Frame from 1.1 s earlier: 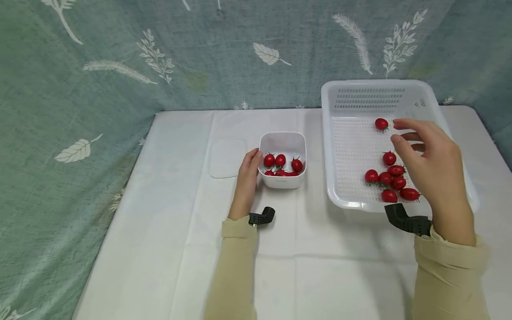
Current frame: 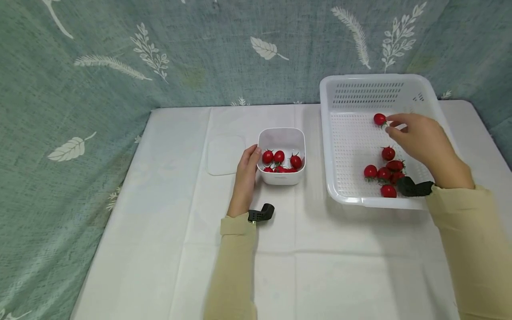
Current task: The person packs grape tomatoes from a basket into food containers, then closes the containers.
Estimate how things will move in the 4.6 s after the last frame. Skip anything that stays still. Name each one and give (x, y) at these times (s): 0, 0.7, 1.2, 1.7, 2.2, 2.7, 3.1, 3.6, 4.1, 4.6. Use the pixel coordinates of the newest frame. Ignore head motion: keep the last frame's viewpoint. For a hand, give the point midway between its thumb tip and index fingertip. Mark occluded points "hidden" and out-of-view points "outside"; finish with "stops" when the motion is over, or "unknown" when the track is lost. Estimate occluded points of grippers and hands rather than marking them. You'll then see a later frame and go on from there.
red grape tomato: (388, 154) (388, 154) (385, 149) (383, 145) (378, 133) (371, 114) (364, 112) (348, 120) (329, 135) (320, 142)
right hand: (375, 125) (373, 147) (370, 152) (367, 149) (366, 131) (357, 112) (350, 109) (334, 118) (317, 132) (310, 139)

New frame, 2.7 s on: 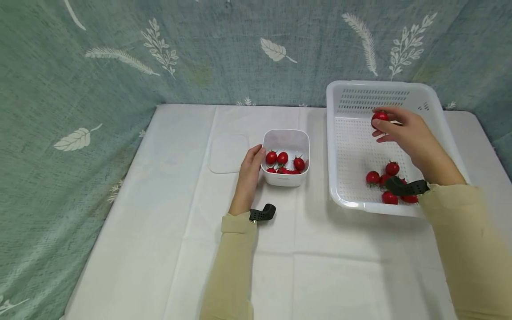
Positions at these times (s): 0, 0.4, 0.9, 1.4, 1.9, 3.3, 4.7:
red grape tomato: (380, 119) (374, 117) (358, 124) (338, 139) (328, 145) (301, 162) (290, 161)
right hand: (363, 117) (357, 114) (342, 122) (324, 135) (317, 142) (290, 161) (298, 155)

